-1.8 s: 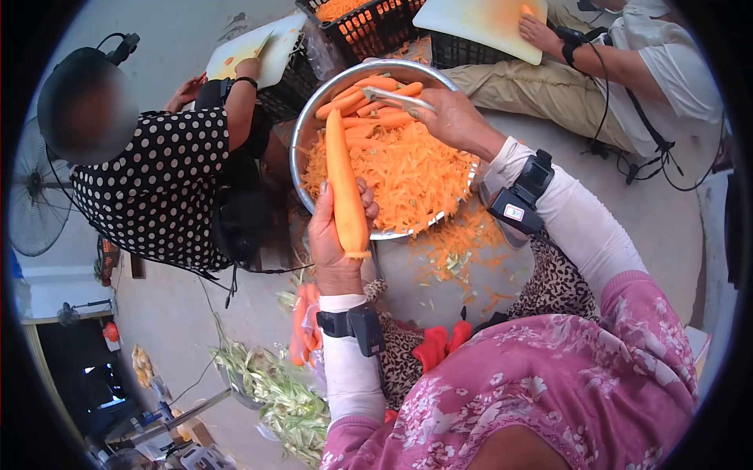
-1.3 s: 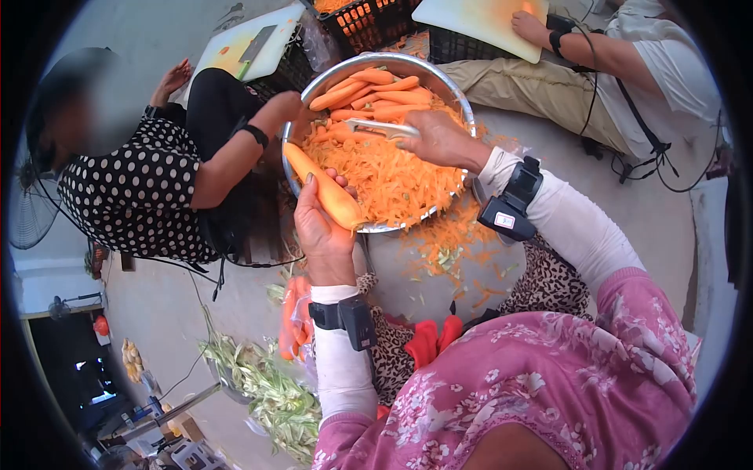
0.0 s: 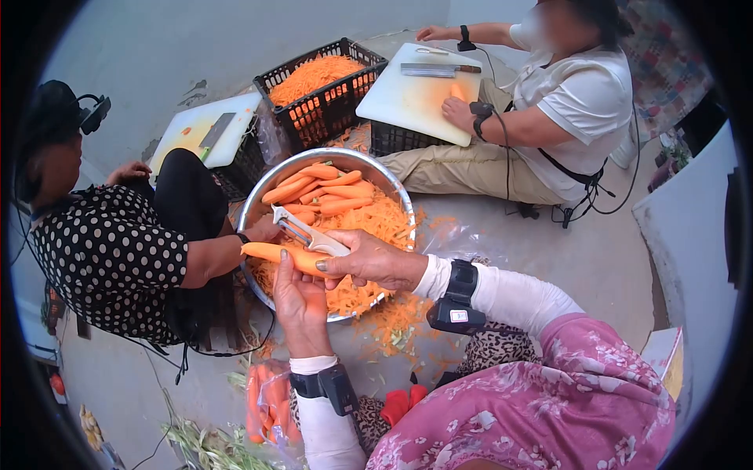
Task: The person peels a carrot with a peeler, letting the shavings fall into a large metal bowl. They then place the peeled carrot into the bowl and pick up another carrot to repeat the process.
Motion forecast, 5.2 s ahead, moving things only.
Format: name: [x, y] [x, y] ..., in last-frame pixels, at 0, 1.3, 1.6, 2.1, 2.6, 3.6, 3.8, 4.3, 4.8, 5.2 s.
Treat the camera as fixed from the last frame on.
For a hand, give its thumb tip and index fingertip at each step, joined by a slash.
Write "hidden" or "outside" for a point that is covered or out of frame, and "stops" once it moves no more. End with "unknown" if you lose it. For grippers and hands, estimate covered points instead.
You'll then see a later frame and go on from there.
metal vegetable peeler: [304, 231] [371, 193] [370, 186] [367, 183] [362, 158] [361, 171] [347, 176] [350, 188] [326, 200] [322, 210]
long slender peeled carrot: [289, 257] [343, 197] [342, 196] [347, 191] [344, 167] stops
large thick carrot: [345, 206] [345, 206] [345, 206] [345, 206] [345, 206] [345, 206] [345, 206] [345, 206] [345, 206] [324, 207]
left hand: [280, 254]/[293, 246] [304, 247]/[306, 243] [309, 247]/[309, 244] [328, 251]/[331, 252] [347, 267]/[344, 270] [341, 284]/[330, 262] [342, 285]/[330, 261] unknown
right hand: [320, 265]/[311, 253] [382, 221]/[373, 214] [381, 210]/[373, 204] [372, 200]/[371, 198] [365, 175]/[363, 170] [375, 182]/[371, 176] [362, 186]/[359, 181] [361, 198]/[361, 194] [342, 200]/[341, 199] [341, 211]/[336, 206]

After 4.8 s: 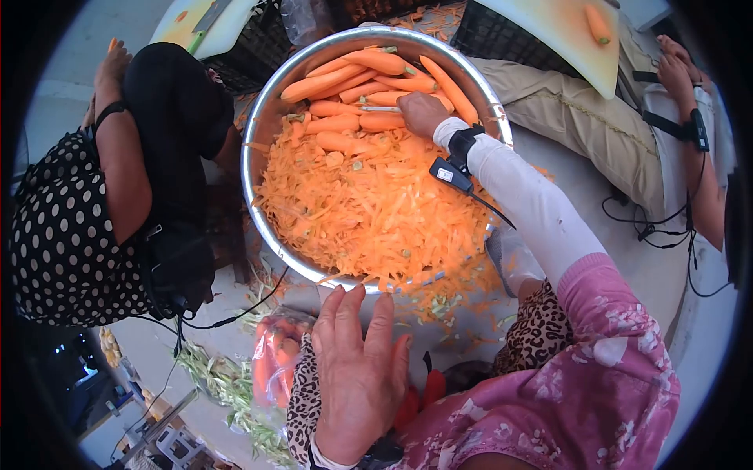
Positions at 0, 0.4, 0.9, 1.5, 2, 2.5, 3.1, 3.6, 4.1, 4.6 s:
metal vegetable peeler: [381, 108] [374, 123] [392, 91] [404, 140] [407, 152] [404, 161] [456, 85] [431, 106] [417, 92] [364, 71]
large thick carrot: [384, 121] [378, 120] [391, 115] [399, 178] [407, 200] [401, 206] [457, 111] [436, 101] [426, 110] [445, 112]
right hand: [408, 112]/[406, 110] [405, 132]/[397, 119] [408, 125]/[400, 120] [436, 197]/[399, 203] [436, 202]/[390, 223] [433, 208]/[391, 230] [458, 115]/[458, 115] [457, 120]/[459, 107] [440, 105]/[441, 102] [393, 73]/[382, 70]

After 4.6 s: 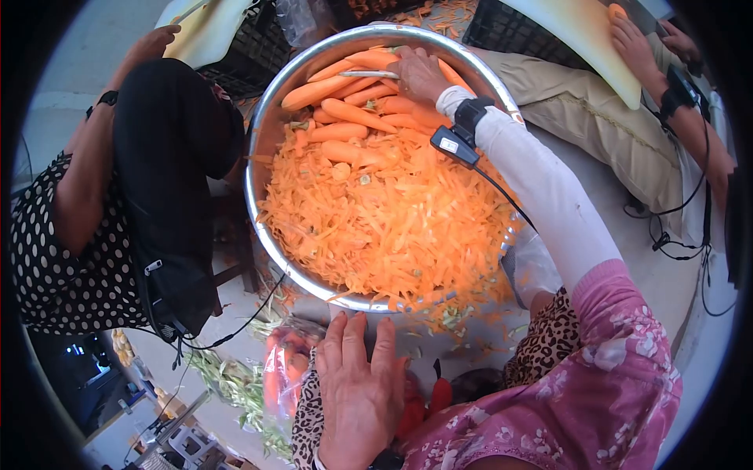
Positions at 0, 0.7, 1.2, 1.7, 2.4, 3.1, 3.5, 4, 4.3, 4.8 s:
metal vegetable peeler: [369, 74] [373, 80] [415, 190] [404, 211] [321, 75] [340, 110] [346, 74] [346, 82] [377, 75] [490, 98]
plump carrot with green stem: [374, 59] [380, 54] [410, 245] [431, 301] [388, 297] [403, 301] [398, 294] [401, 298] [410, 308] [421, 318]
long round-ended carrot: [318, 90] [318, 90] [318, 90] [318, 90] [319, 98] [334, 118] [342, 118] stops
long tapered carrot: hidden hidden [387, 72] [387, 72] [387, 72] [387, 72] [387, 72] [344, 89] [362, 92] [455, 103]
left hand: [402, 363]/[384, 321] [402, 354]/[382, 309] [396, 338]/[368, 293] [426, 339]/[398, 317] [394, 337]/[358, 319] [402, 339]/[367, 318] [399, 332]/[362, 308] [400, 336]/[365, 313] [411, 344]/[375, 322] [418, 352]/[386, 332]
right hand: [401, 76]/[389, 72] [408, 75]/[396, 71] [456, 240]/[430, 245] [450, 254]/[427, 270] [349, 80]/[333, 71] [372, 117]/[365, 106] [372, 85]/[371, 80] [368, 91]/[371, 86] [390, 94]/[401, 104] [503, 121]/[506, 119]

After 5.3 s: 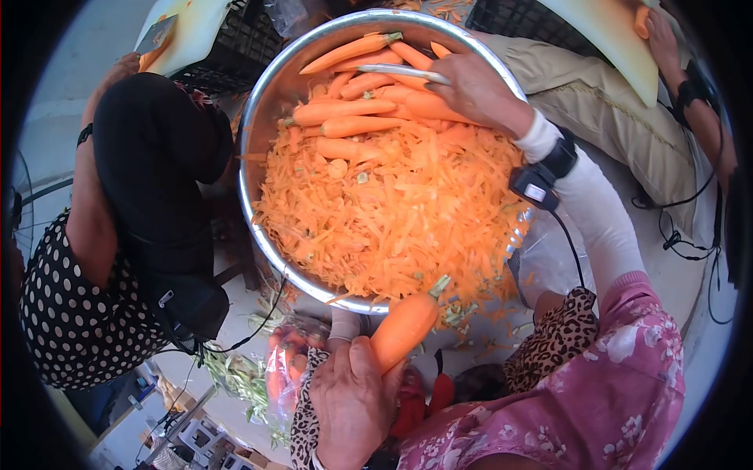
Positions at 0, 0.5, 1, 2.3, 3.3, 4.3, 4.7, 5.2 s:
metal vegetable peeler: [400, 72] [332, 58] [355, 107] [319, 75] [552, 113] [493, 253] outside outside
plump carrot with green stem: [401, 333] [374, 322] [385, 326] [360, 323] [431, 382] [268, 436] [285, 468] outside
long tapered carrot: [420, 83] [472, 100] stops
thin carrot with green stem: [345, 53] [330, 67] [353, 121] [356, 144] stops
medium orange carrot: [367, 60] [367, 60] [367, 60] [334, 65] [498, 156] [534, 216] stops
left hand: [402, 366]/[368, 346] [369, 353]/[339, 337] [378, 362]/[350, 339] [357, 358]/[322, 333] [419, 410]/[394, 404] [265, 445]/[294, 431] outside/[300, 458] outside
right hand: [439, 85]/[440, 81] [363, 53]/[359, 48] [387, 111]/[387, 95] [348, 69]/[342, 56] [533, 144]/[535, 139] [524, 287]/[531, 258] outside outside

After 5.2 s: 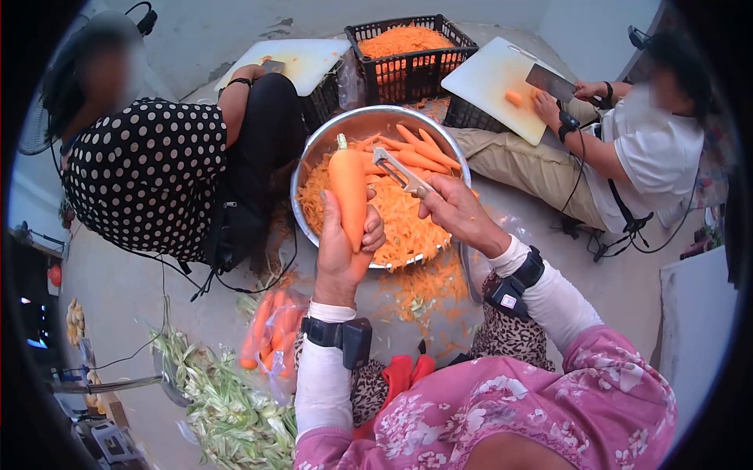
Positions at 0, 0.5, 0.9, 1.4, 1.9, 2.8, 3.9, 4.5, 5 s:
metal vegetable peeler: [401, 174] [367, 131] [382, 154] [386, 159] [377, 171] [403, 183] [405, 124] [370, 148] [391, 138]
plump carrot with green stem: [348, 196] [346, 199] [358, 189] [365, 201] [364, 206] [353, 200] [367, 199] [365, 182] [364, 187]
left hand: [323, 192]/[371, 195] [321, 194]/[361, 196] [372, 198]/[358, 188] [342, 189]/[375, 197] [340, 193]/[371, 191] [338, 192]/[364, 191] [349, 189]/[373, 191] [345, 169]/[375, 166] [345, 179]/[371, 180]
right hand: [421, 195]/[420, 200] [397, 155]/[393, 159] [408, 173]/[406, 178] [410, 177]/[415, 180] [405, 186]/[411, 184] [402, 191]/[399, 191] [425, 159]/[421, 132] [416, 185]/[399, 154] [425, 178]/[416, 151]

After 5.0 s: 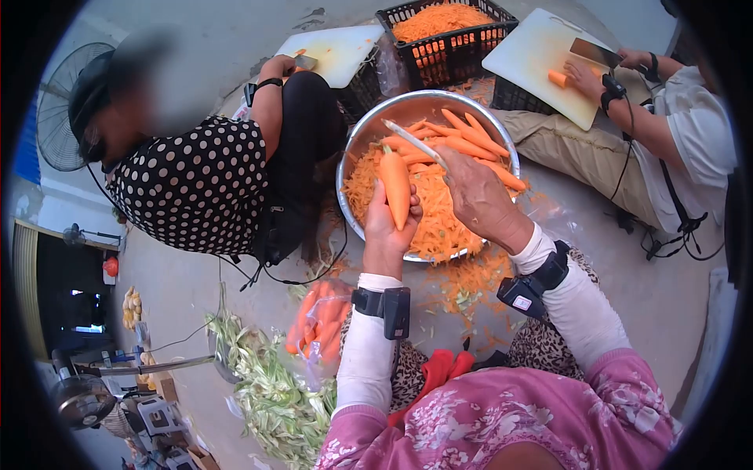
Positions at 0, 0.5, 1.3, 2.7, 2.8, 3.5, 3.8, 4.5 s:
metal vegetable peeler: [412, 141] [406, 187] [393, 187] [395, 202] [394, 206] [394, 193] [436, 144] [423, 151]
plump carrot with green stem: [395, 188] [412, 207] [389, 198] [393, 209] [391, 208] [387, 209] [396, 210] [390, 211]
left hand: [376, 180]/[403, 180] [392, 191]/[417, 193] [371, 186]/[396, 188] [373, 196]/[399, 197] [372, 196]/[398, 196] [360, 193]/[396, 196] [370, 195]/[406, 199] [369, 196]/[405, 196]
right hand: [451, 182]/[439, 154] [444, 203]/[445, 194] [423, 188]/[437, 187] [423, 209]/[433, 208] [422, 210]/[433, 209] [422, 203]/[433, 201] [452, 154]/[459, 157] [440, 164]/[449, 167]

